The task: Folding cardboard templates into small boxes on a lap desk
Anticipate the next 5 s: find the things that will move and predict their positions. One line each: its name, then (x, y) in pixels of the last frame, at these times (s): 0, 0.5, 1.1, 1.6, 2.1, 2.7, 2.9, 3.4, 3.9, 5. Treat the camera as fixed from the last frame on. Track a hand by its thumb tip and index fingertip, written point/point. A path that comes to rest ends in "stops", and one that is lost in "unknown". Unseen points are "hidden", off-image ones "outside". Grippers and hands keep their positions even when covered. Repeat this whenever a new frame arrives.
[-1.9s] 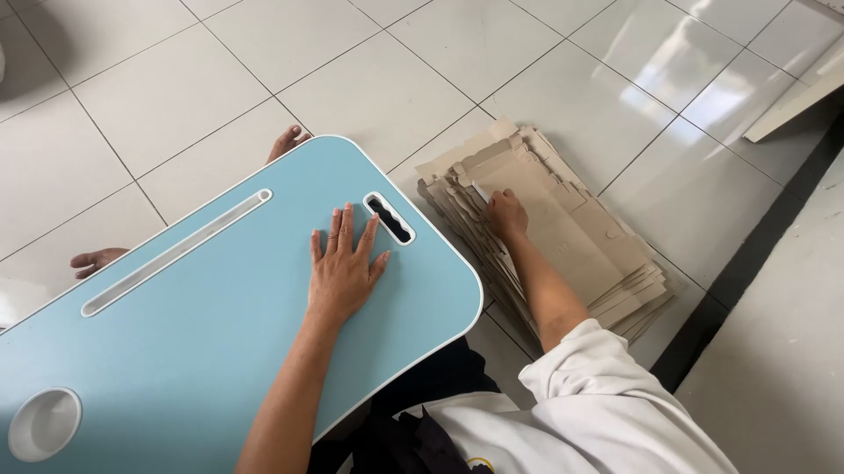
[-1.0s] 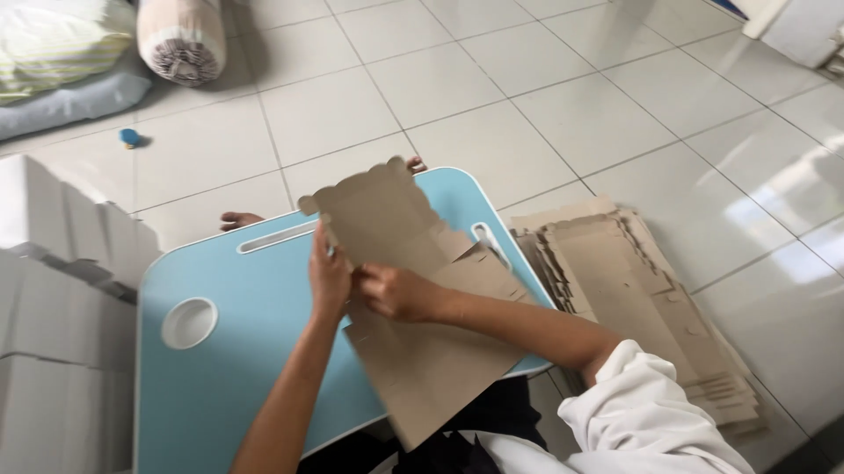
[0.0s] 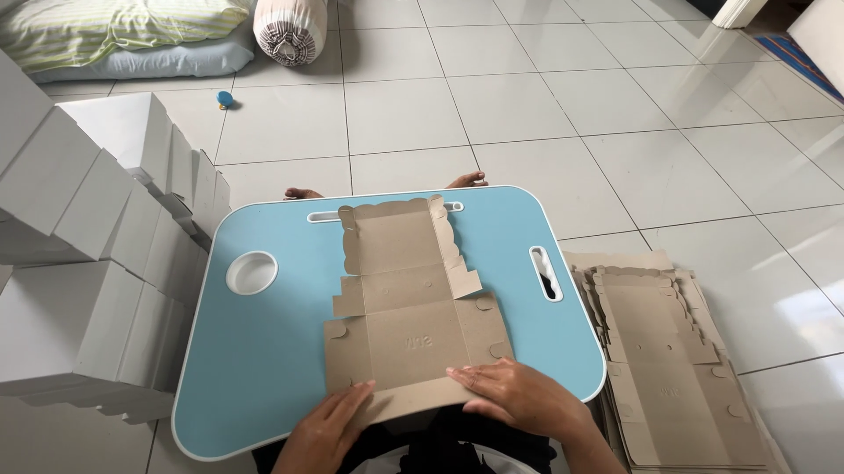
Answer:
brown and white cardboard box template: (406, 305) (408, 297) (417, 297) (412, 300) (416, 316) (414, 283) (414, 281) (405, 277) (408, 276) (409, 283)
left hand: (361, 429)/(369, 386) (359, 374)/(368, 331) (417, 432)/(395, 366) (372, 416)/(373, 359) (356, 408)/(362, 384) (348, 311)/(326, 277) (355, 301)/(356, 262) (435, 310)/(438, 276) (397, 268)/(396, 251) (401, 269)/(391, 243)
right hand: (466, 403)/(453, 374) (466, 343)/(458, 309) (467, 434)/(487, 344) (481, 412)/(466, 344) (510, 390)/(498, 375) (475, 256)/(482, 233) (471, 256)/(478, 233) (445, 259)/(430, 238) (428, 226)/(427, 209) (407, 256)/(410, 239)

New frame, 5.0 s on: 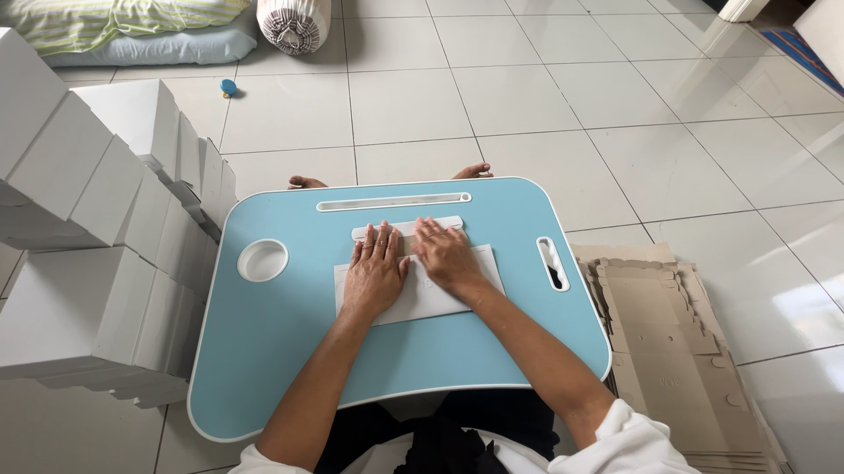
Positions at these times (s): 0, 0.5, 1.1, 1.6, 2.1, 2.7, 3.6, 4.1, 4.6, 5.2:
left hand: (406, 258)/(396, 232) (443, 252)/(444, 223) (381, 249)/(378, 224) (382, 249)/(378, 225) (431, 248)/(423, 222) (404, 245)/(377, 217) (405, 250)/(380, 219) (408, 255)/(390, 223) stops
right hand: (412, 244)/(415, 228) (447, 238)/(449, 218) (448, 235)/(449, 218) (419, 238)/(420, 220) (434, 239)/(445, 215) (411, 245)/(446, 214) (434, 247)/(447, 221) (431, 248)/(438, 220) (419, 296)/(412, 266) (423, 246)/(437, 213)

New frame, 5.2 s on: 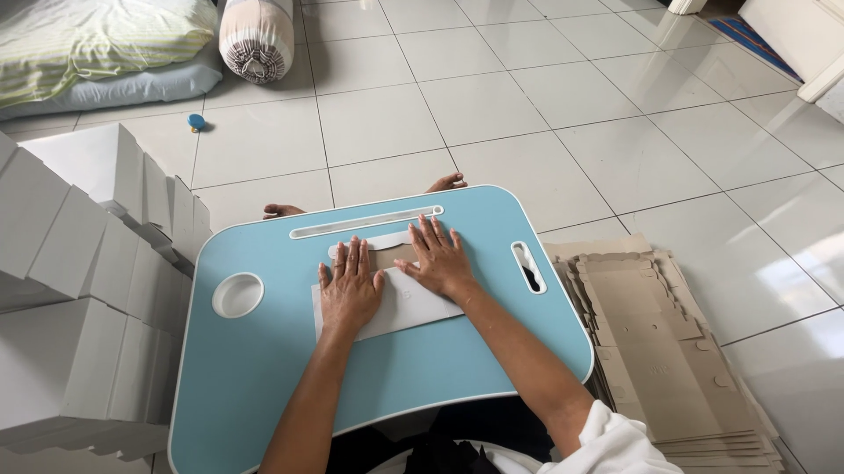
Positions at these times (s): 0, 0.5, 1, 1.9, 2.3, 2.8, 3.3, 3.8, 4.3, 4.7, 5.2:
brown and white cardboard box template: (392, 284) (393, 288) (392, 283) (391, 278) (389, 278) (397, 311) (392, 310) (387, 311) (391, 311) stops
left hand: (380, 270)/(363, 243) (390, 267)/(361, 243) (379, 265)/(358, 239) (395, 303)/(386, 243) (367, 311)/(384, 245) (379, 400)/(387, 376) (376, 399)/(361, 357) (346, 413)/(329, 369) (329, 409)/(329, 374) (331, 427)/(348, 419) (400, 405)/(415, 370)
right hand: (398, 262)/(411, 227) (405, 257)/(410, 229) (400, 258)/(406, 252) (396, 257)/(415, 251) (392, 269)/(417, 253) (450, 390)/(448, 375) (452, 366)/(441, 338) (482, 353)/(474, 317) (483, 361)/(474, 313) (495, 356)/(478, 325) (442, 376)/(430, 345)

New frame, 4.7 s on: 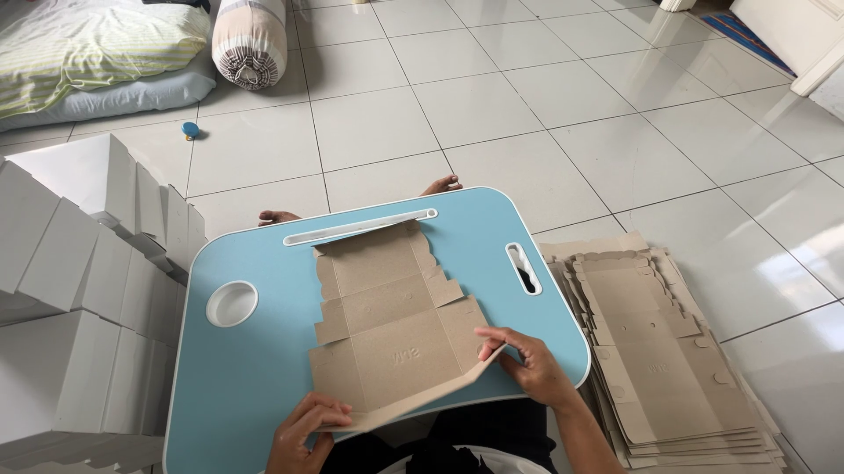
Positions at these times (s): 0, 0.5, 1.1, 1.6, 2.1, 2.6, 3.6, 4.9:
brown and white cardboard box template: (392, 323) (393, 320) (386, 313) (390, 312) (377, 313) (378, 316) (394, 327) (392, 329)
left hand: (329, 437)/(346, 430) (399, 414)/(413, 378) (431, 410)/(439, 375) (443, 420)/(452, 381) (446, 424)/(450, 381) (308, 368)/(310, 323) (402, 291)/(401, 262) (304, 268)/(297, 249)
right hand: (494, 362)/(476, 331) (441, 383)/(428, 352) (508, 318)/(504, 295) (441, 277)/(433, 246) (399, 313)/(401, 274) (395, 312)/(399, 273) (436, 242)/(428, 234) (396, 231)/(389, 223)

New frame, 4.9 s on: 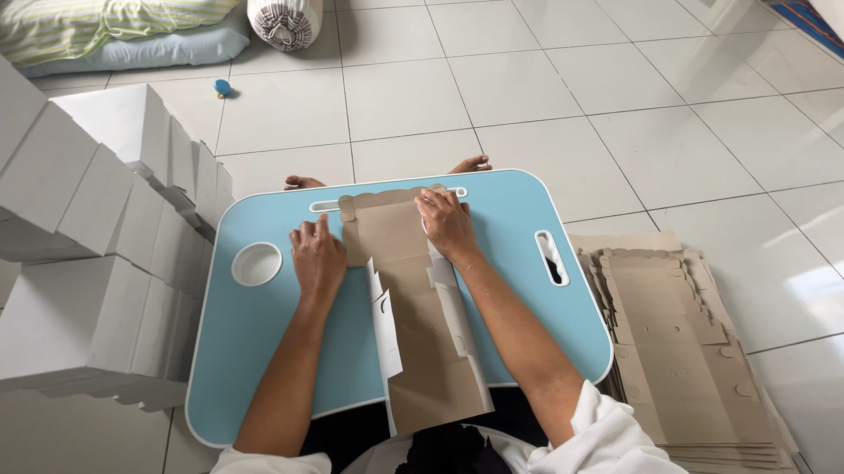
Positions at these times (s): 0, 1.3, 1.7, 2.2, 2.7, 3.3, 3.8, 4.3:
brown and white cardboard box template: (411, 305) (414, 305) (412, 310) (411, 300) (410, 296) (411, 294) (407, 290) (403, 289)
left hand: (329, 239)/(324, 219) (383, 231)/(369, 206) (378, 224)/(364, 205) (401, 434)/(381, 375) (411, 407)/(418, 383) (396, 379)/(394, 353) (364, 359)/(356, 329) (447, 385)/(440, 365)
right hand: (423, 209)/(416, 200) (410, 213)/(416, 191) (409, 212)/(416, 191) (494, 422)/(476, 343) (454, 405)/(445, 364) (457, 371)/(446, 348) (465, 341)/(482, 356) (453, 339)/(464, 354)

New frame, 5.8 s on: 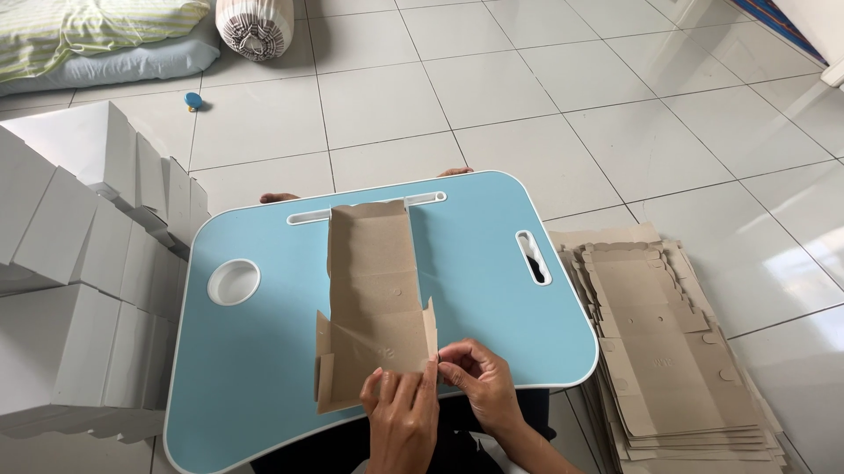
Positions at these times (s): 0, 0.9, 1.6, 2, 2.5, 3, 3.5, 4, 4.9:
brown and white cardboard box template: (377, 305) (408, 298) (408, 298) (410, 294) (394, 289) (391, 294) (397, 270) (385, 258) (389, 255)
left hand: (429, 386)/(434, 359) (405, 389)/(389, 346) (398, 392)/(380, 355) (401, 388)/(377, 349) (366, 364)/(359, 323) (419, 249)/(424, 238) (418, 242)/(429, 231) (418, 252)/(428, 231) (439, 270)/(447, 240)
right hand: (440, 369)/(440, 362) (421, 418)/(422, 374) (418, 396)/(409, 372) (416, 398)/(403, 375) (395, 385)/(384, 357) (427, 284)/(472, 294) (438, 250)/(453, 276) (444, 238)/(444, 257) (433, 248)/(440, 255)

